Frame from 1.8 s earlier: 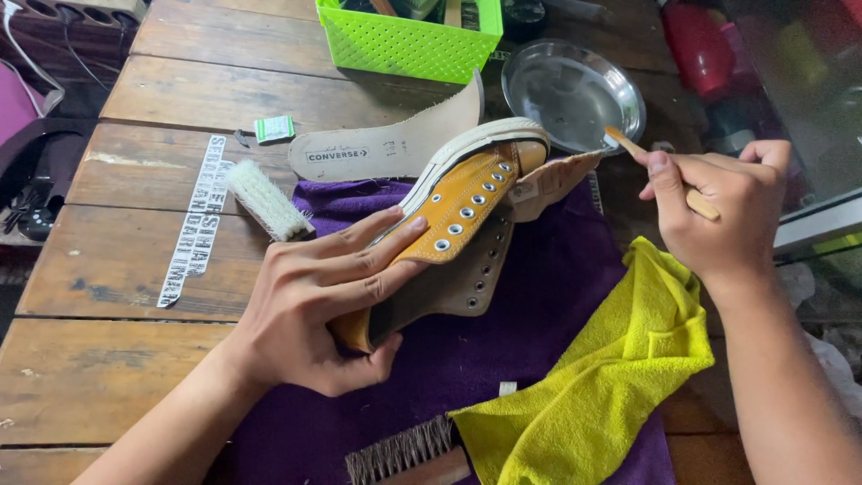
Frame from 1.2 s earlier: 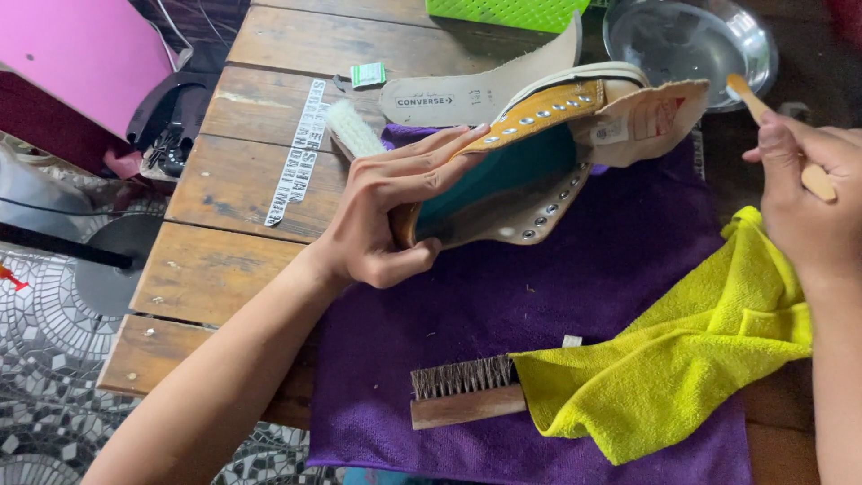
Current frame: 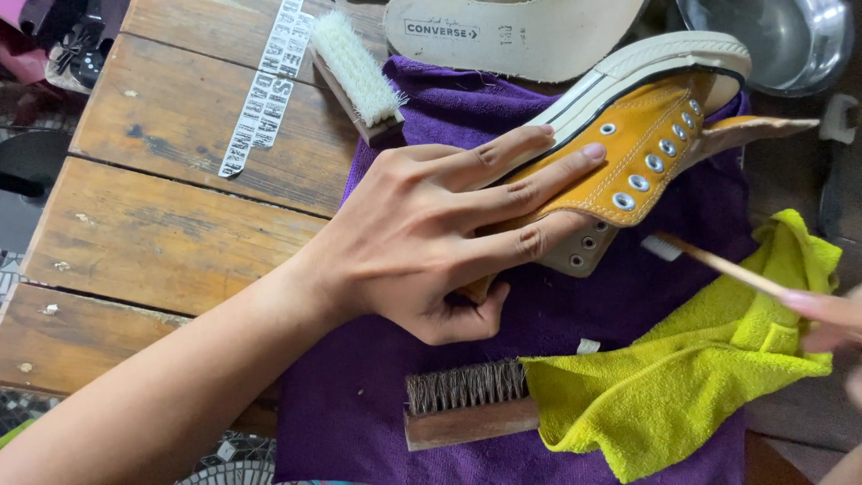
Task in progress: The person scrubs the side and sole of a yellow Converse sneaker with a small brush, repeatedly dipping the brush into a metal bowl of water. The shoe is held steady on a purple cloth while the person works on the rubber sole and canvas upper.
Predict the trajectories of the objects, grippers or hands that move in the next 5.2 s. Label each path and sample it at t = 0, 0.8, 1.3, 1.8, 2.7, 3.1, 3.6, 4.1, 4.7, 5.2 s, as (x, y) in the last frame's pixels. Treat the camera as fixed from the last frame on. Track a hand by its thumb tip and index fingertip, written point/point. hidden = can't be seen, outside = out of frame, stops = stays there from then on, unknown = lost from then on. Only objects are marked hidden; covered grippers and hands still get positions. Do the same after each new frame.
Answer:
yellow Converse sneaker: (593, 168) (608, 164) (611, 173) (606, 173) (611, 174) (609, 176) (608, 182) (607, 173) (601, 172) (596, 169)
bamboo toothbrush: (754, 280) hidden hidden (589, 293) (562, 280) hidden hidden hidden (551, 285) hidden
left hand: (498, 275)/(592, 212) (544, 300)/(610, 227) (529, 293)/(606, 233) (515, 280)/(599, 236) (522, 290)/(591, 241) (521, 290)/(587, 237) (517, 288)/(589, 242) (517, 283)/(584, 239) (517, 284)/(582, 235) (507, 272)/(571, 224)
right hand: (826, 350)/(799, 298) (630, 248)/(648, 270) (606, 269)/(608, 282) (565, 325)/(588, 290) (545, 303)/(554, 306) (565, 295)/(570, 305) (580, 276)/(579, 281) (577, 273)/(575, 296) (521, 286)/(560, 321) (553, 278)/(582, 314)

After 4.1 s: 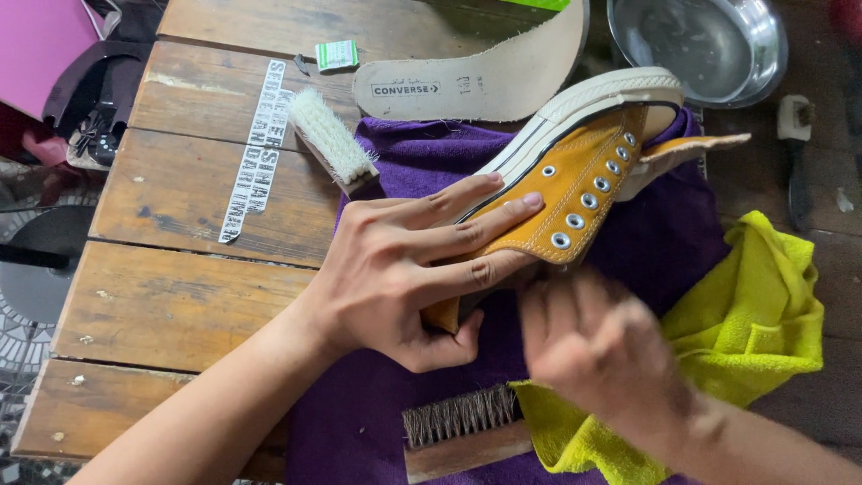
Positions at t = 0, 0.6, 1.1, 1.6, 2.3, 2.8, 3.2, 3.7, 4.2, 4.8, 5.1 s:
bamboo toothbrush: hidden (525, 303) hidden hidden hidden (571, 355) (595, 308) (522, 358) (555, 356) (575, 310) (592, 296)
left hand: (478, 307)/(533, 260) (478, 308)/(531, 257) (469, 298)/(520, 248) (466, 295)/(525, 249) (465, 295)/(525, 245) (476, 293)/(528, 250) (471, 293)/(524, 238) (464, 299)/(525, 255) (469, 301)/(522, 245) (477, 299)/(528, 255) (472, 298)/(521, 249)
right hand: (548, 289)/(551, 311) (496, 307)/(538, 337) (524, 297)/(557, 328) (529, 311)/(561, 334) (534, 287)/(561, 308) (550, 326)/(579, 348) (567, 300)/(600, 333) (510, 393)/(553, 414) (549, 359)/(570, 366) (568, 329)/(587, 338) (574, 306)/(600, 326)

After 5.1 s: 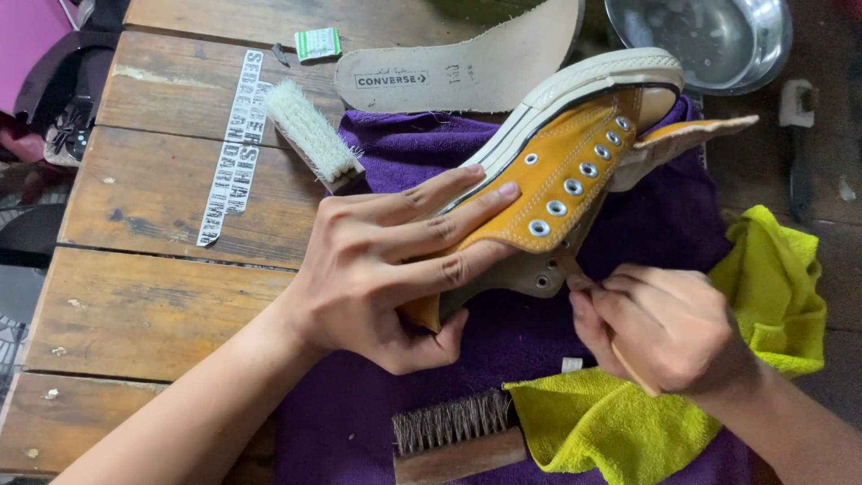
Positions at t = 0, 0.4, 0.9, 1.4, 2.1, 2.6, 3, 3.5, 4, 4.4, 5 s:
bamboo toothbrush: (589, 296) (564, 345) (584, 303) (545, 337) (610, 277) (549, 324) (547, 308) (544, 290) hidden hidden hidden
left hand: (463, 303)/(514, 252) (457, 300)/(507, 238) (472, 301)/(525, 257) (471, 303)/(526, 267) (455, 298)/(527, 266) (464, 298)/(528, 259) (457, 298)/(530, 255) (455, 300)/(525, 254) (457, 302)/(525, 258) (452, 300)/(517, 254) (454, 302)/(517, 254)
right hand: (570, 307)/(597, 327) (560, 345)/(572, 347) (559, 319)/(575, 326) (544, 349)/(551, 318) (574, 298)/(595, 305) (547, 342)/(565, 336) (553, 282)/(584, 315) (563, 279)/(558, 300) (532, 308)/(537, 314) (536, 290)/(539, 313) (542, 306)/(525, 320)

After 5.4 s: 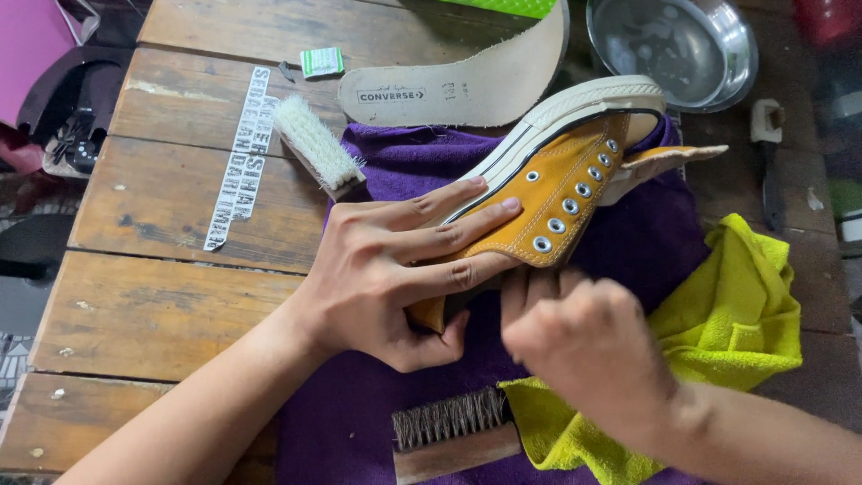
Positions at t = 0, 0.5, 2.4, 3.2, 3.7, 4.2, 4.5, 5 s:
yellow Converse sneaker: (531, 202) (523, 203) (527, 214) (514, 210) (526, 219) (517, 225) (520, 234) (523, 239)
bamboo toothbrush: hidden hidden (514, 334) (720, 209) (798, 161) (796, 158) (787, 159) (766, 139)
left hand: (463, 309)/(517, 264) (462, 311)/(509, 255) (465, 305)/(513, 272) (454, 310)/(497, 270) (468, 323)/(509, 289) (452, 245)/(448, 150) (457, 250)/(486, 192) (459, 264)/(455, 217)
right hand: (533, 302)/(526, 318) (487, 308)/(506, 324) (492, 351)/(510, 358) unknown

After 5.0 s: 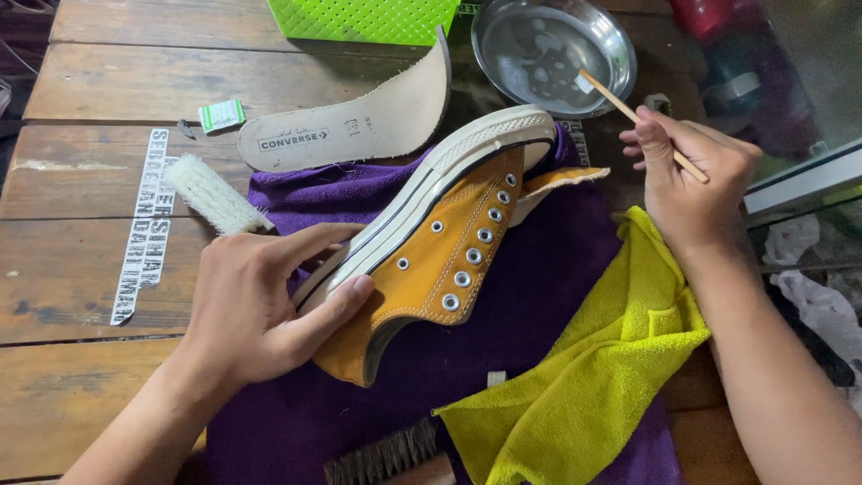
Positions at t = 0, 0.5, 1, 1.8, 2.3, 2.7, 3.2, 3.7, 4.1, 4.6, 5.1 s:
yellow Converse sneaker: (431, 249) (432, 254) (440, 263) (442, 268) (430, 253) (426, 251) (405, 220) (422, 235) (415, 232) (419, 232) (423, 232)
bamboo toothbrush: (642, 124) (639, 127) (669, 133) (689, 139) (723, 132) (748, 189) (640, 277) (494, 293) (485, 346) (497, 300) (474, 375)
left hand: (368, 283)/(366, 237) (374, 293)/(384, 259) (382, 307)/(382, 256) (385, 314)/(388, 255) (358, 272)/(379, 223) (373, 344)/(411, 351) (376, 323)/(415, 267) (392, 346)/(441, 300) (377, 339)/(422, 292) (382, 341)/(428, 298) (398, 366)/(433, 310)
right hand: (638, 125)/(635, 114) (634, 126)/(633, 114) (669, 124)/(666, 119) (705, 121)/(679, 139) (762, 106)/(720, 119) (798, 219)/(786, 214) (705, 283)/(641, 264) (478, 300)/(502, 301) (465, 356)/(492, 360) (477, 309)/(509, 325) (473, 406)/(484, 387)

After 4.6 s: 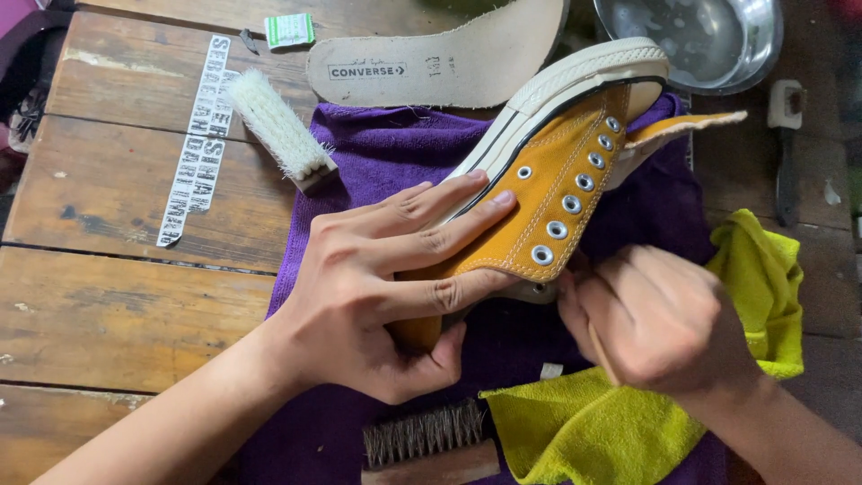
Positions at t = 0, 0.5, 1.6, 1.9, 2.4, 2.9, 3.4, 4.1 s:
bamboo toothbrush: (576, 290) (529, 362) (574, 323) (552, 343) (514, 398) (584, 312) (519, 361) (517, 350)
left hand: (455, 318)/(521, 281) (470, 349)/(523, 295) (454, 339)/(533, 292) (461, 344)/(537, 300) (467, 347)/(538, 306) (470, 337)/(530, 288) (462, 338)/(519, 284) (470, 341)/(524, 288)
right hand: (552, 296)/(584, 319) (525, 395)/(538, 378) (543, 344)/(567, 340) (537, 374)/(558, 370) (522, 430)/(555, 431) (566, 350)/(571, 337) (516, 389)/(528, 367) (518, 384)/(528, 362)

